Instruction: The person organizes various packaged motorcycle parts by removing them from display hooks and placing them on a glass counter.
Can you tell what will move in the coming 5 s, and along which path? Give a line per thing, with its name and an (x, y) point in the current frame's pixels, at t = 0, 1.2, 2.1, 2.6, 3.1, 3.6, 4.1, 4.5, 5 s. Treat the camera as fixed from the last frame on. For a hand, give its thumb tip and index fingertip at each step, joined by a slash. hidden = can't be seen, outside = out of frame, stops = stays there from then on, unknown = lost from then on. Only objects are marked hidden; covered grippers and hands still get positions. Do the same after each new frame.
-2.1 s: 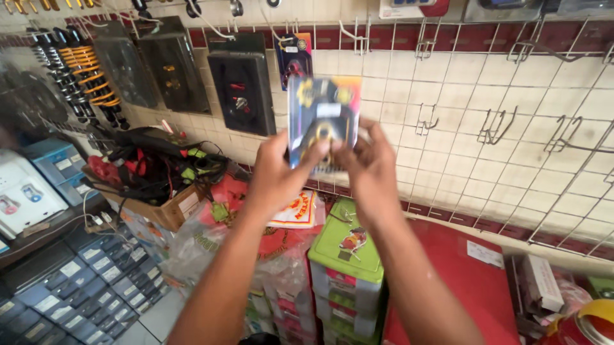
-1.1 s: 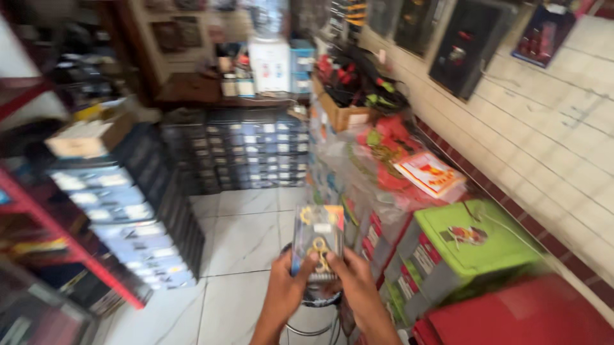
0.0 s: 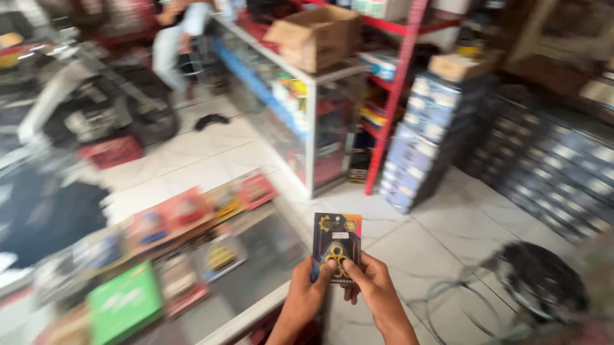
yellow roller weight pack: (337, 249) outside outside hidden hidden hidden outside outside outside
left hand: (333, 260)/(336, 263) outside unknown
right hand: (346, 260)/(339, 264) outside outside unknown

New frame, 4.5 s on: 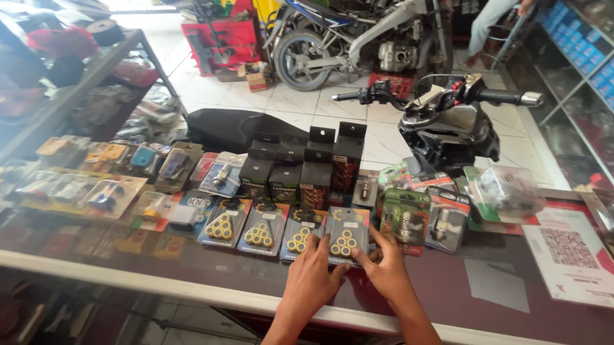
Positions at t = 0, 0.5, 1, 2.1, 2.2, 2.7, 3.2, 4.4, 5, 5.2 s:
left hand: (347, 268)/(326, 235) (342, 262)/(322, 229) (344, 260)/(328, 228) outside outside outside outside unknown
right hand: (355, 250)/(369, 223) (348, 242)/(360, 221) (354, 255)/(372, 228) outside outside outside outside unknown

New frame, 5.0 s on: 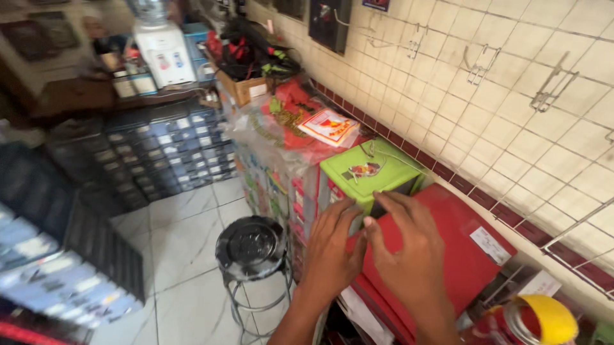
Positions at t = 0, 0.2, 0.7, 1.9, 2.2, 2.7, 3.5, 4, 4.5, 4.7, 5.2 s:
red roller weight pack: (376, 4) (376, 4) (376, 4) outside outside outside outside outside outside (309, 35) (261, 163)
left hand: (364, 238)/(359, 209) (343, 184)/(339, 157) (328, 59)/(330, 32) outside outside outside outside outside outside (287, 21)/(298, 24) (249, 152)/(247, 155)
right hand: (371, 221)/(380, 194) (350, 170)/(357, 146) (332, 46)/(338, 30) outside outside outside outside outside outside (300, 21)/(298, 18) (257, 150)/(259, 148)

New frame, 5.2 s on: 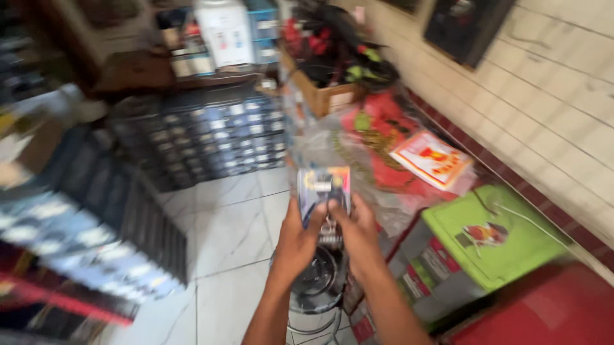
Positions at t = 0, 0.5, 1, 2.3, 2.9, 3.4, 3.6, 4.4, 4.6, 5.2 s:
red roller weight pack: (324, 203) (298, 338) outside hidden hidden hidden hidden hidden hidden hidden
left hand: (321, 207)/(314, 204) (296, 343)/(292, 334) outside unknown
right hand: (332, 204)/(332, 195) (302, 326)/(298, 320) outside unknown

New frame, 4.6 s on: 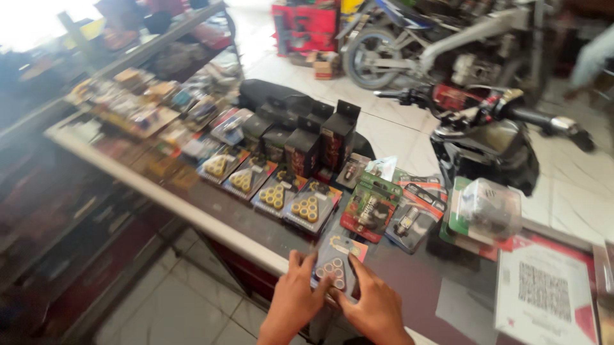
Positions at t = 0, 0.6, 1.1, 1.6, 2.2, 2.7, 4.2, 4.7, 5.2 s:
red roller weight pack: (337, 265) (327, 244) (318, 237) (319, 239) (308, 238) (308, 238) hidden hidden hidden
left hand: (330, 275)/(314, 254) (311, 265)/(309, 242) (304, 255)/(302, 239) (303, 256)/(303, 241) (345, 285)/(349, 268) outside outside unknown
right hand: (332, 292)/(352, 251) (322, 268)/(338, 247) (313, 260)/(330, 243) (315, 260)/(332, 244) (362, 295)/(374, 280) outside unknown

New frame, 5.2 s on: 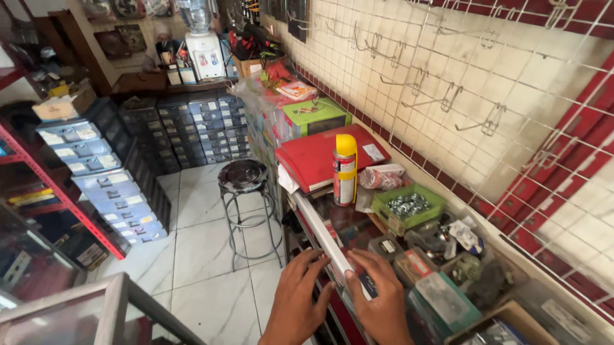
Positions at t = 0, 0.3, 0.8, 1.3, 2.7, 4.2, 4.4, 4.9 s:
gray blister pack with red and silver part: hidden hidden outside outside outside (346, 194) (354, 234) outside
left hand: (333, 287)/(327, 258) (327, 236)/(324, 211) (292, 164)/(293, 146) (292, 77)/(298, 66) outside (331, 198)/(357, 200) (341, 240)/(369, 249) outside
right hand: (349, 271)/(352, 252) (340, 232)/(343, 217) (323, 150)/(327, 139) (354, 8)/(355, 4) outside (337, 207)/(360, 216) (345, 244)/(365, 252) outside

